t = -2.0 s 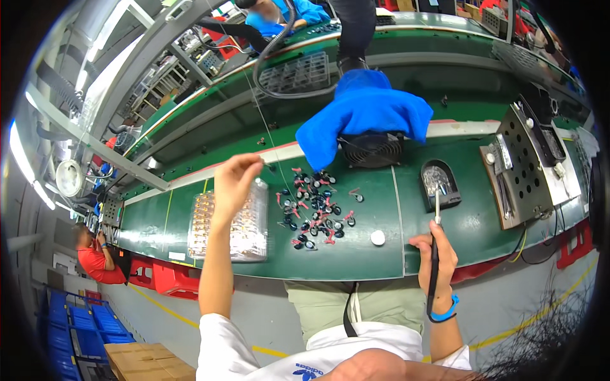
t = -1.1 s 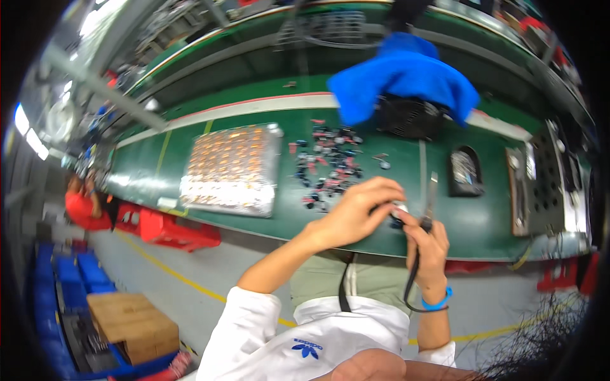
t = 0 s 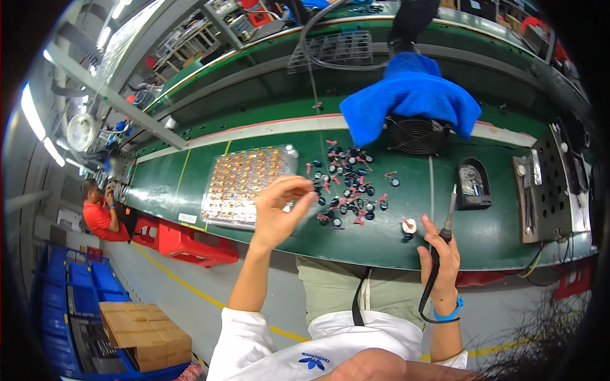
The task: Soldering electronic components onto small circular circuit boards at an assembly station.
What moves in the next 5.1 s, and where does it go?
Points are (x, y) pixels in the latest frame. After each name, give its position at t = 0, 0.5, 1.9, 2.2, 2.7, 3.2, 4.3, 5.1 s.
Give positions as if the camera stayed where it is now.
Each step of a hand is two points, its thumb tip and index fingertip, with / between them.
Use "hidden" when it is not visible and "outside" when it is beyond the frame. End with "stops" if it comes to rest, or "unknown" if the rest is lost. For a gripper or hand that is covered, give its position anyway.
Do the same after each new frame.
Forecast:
soldering iron: (445, 237) (454, 252) (436, 216) (436, 215) (435, 218) (446, 262) (436, 262) (440, 264)
small yellow component: (314, 190) (394, 196) (403, 216) (403, 216) (403, 217) (403, 217) (404, 220) (405, 223)
left hand: (308, 197)/(305, 183) (391, 203)/(394, 186) (394, 223)/(399, 207) (395, 223)/(399, 208) (393, 216)/(397, 201) (398, 220)/(403, 208) (397, 223)/(403, 210) (398, 225)/(405, 216)
right hand: (421, 244)/(427, 235) (427, 263)/(440, 243) (406, 225)/(433, 193) (406, 225)/(433, 193) (405, 230)/(435, 197) (438, 271)/(447, 245) (429, 265)/(440, 253) (431, 266)/(445, 254)

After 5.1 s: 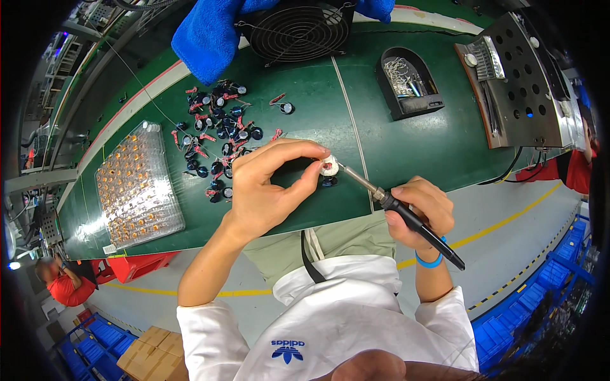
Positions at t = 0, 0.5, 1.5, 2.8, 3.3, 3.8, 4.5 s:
soldering iron: (393, 204) (399, 200) (410, 192) (415, 167) (394, 172) (362, 178) (377, 166)
black round part with red wires: hidden hidden hidden (133, 84) (320, 173) (326, 178) (323, 184)
left hand: (316, 165)/(321, 151) (316, 165)/(322, 151) (318, 162)/(326, 152) (141, 85)/(140, 74) (309, 180)/(314, 170) (318, 197)/(315, 183) (122, 158)/(119, 149)

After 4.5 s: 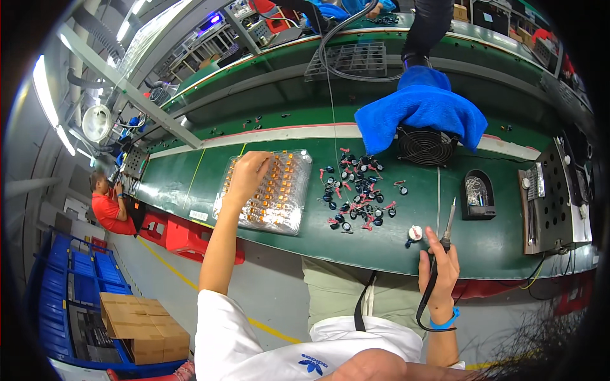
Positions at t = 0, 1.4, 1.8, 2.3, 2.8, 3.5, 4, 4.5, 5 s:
soldering iron: (444, 246) (434, 282) (432, 282) (436, 283) (433, 284) (479, 238) (454, 241) (451, 243) (450, 245)
small yellow component: (269, 160) (413, 230) (413, 230) (412, 232) (412, 234) hidden hidden hidden hidden
left hand: (267, 162)/(269, 154) (409, 237)/(417, 221) (410, 236)/(417, 221) (407, 238)/(415, 221) (408, 238)/(416, 222) (406, 238)/(412, 230) (302, 103)/(305, 95) (291, 113)/(294, 106) (367, 208)/(367, 198)
right hand: (425, 251)/(431, 235) (425, 286)/(438, 273) (424, 286)/(437, 273) (427, 286)/(441, 273) (424, 288)/(438, 273) (472, 242)/(483, 220) (442, 243)/(456, 222) (439, 244)/(454, 225) (435, 250)/(439, 237)

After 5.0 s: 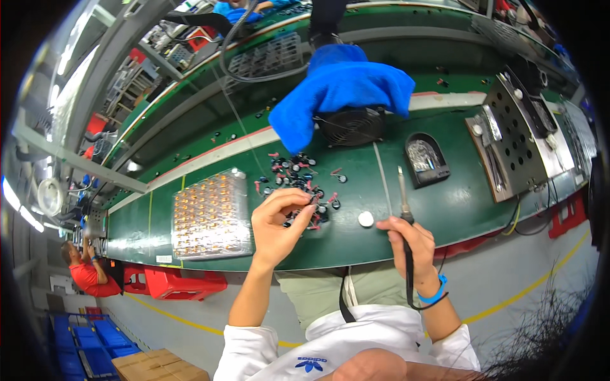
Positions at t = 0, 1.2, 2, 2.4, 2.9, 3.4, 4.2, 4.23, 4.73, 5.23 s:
soldering iron: (407, 221) (382, 230) (397, 225) (405, 229) (411, 259) (400, 261) (402, 259) (402, 259) (400, 260) (407, 255)
black round part with red wires: (314, 200) (358, 231) stops
small yellow component: hidden hidden (197, 197) (263, 202) (358, 208) (362, 220) stops
left hand: (309, 209)/(305, 200) (350, 248)/(356, 236) (197, 198)/(195, 189) (257, 211)/(260, 200) (350, 212)/(355, 205) (354, 221)/(359, 217) stops
right hand: (393, 229)/(391, 216) (377, 241)/(371, 236) (380, 235)/(381, 230) (386, 237)/(386, 227) (397, 269)/(410, 242) (393, 266)/(403, 249) (394, 268)/(404, 248) (394, 267)/(404, 247) (393, 268)/(401, 248) (398, 266)/(409, 244)

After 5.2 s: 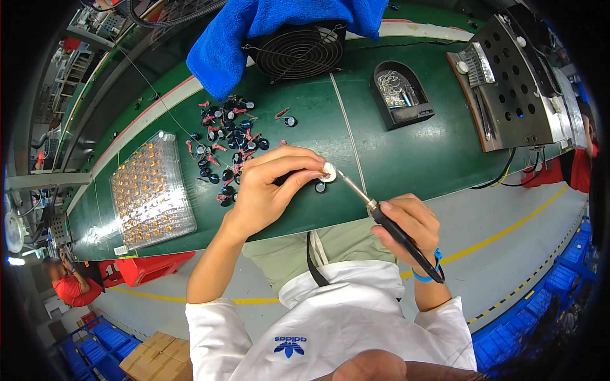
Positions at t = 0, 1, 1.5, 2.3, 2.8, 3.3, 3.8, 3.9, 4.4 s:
soldering iron: (379, 216) (378, 162) (401, 174) (359, 182) (368, 175) (368, 175) (378, 183) (384, 191) (386, 225)
black round part with red wires: hidden hidden (189, 136) (327, 186) (325, 191) stops
small yellow component: hidden hidden hidden hidden hidden (141, 148) (228, 158) (255, 157) (313, 158)
left hand: (312, 173)/(318, 167) (144, 99)/(142, 93) (185, 135)/(180, 128) (324, 199)/(325, 188) (129, 167)/(127, 154) (137, 155)/(135, 144) (222, 166)/(214, 149) (257, 169)/(249, 145) (308, 165)/(311, 154)
right hand: (369, 229)/(382, 203) (368, 167)/(373, 143) (379, 184)/(376, 172) (345, 192)/(339, 185) (349, 189)/(348, 182) (349, 189)/(347, 182) (353, 199)/(358, 189) (357, 208)/(364, 194) (376, 240)/(387, 209)

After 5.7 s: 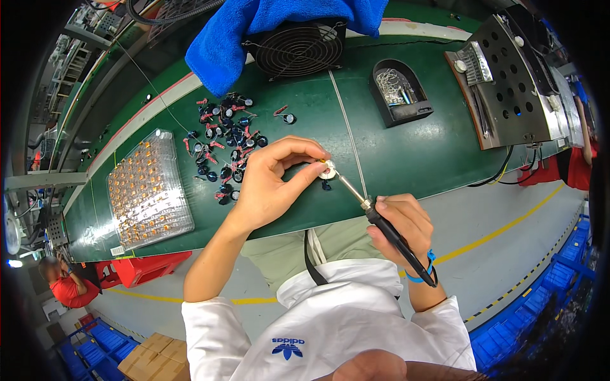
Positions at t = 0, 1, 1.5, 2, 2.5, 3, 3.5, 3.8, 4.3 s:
soldering iron: (375, 217) (385, 209) (376, 213) (374, 214) (420, 164) (403, 159) (395, 157) (404, 163) (393, 173)
black round part with red wires: hidden hidden hidden hidden hidden hidden (176, 63) (192, 135) (319, 179)
left hand: (320, 169)/(322, 155) (319, 171)/(320, 163) (321, 169)/(321, 156) (320, 170)/(321, 158) (314, 173)/(315, 166) (148, 99)/(144, 92) (169, 77)/(173, 67) (178, 144)/(183, 128) (317, 169)/(322, 154)
right hand: (365, 224)/(377, 204) (375, 217)/(388, 197) (368, 219)/(379, 200) (367, 221)/(377, 202) (408, 167)/(422, 148) (387, 162)/(398, 135) (383, 160)/(391, 134) (390, 167)/(400, 142) (368, 187)/(375, 167)

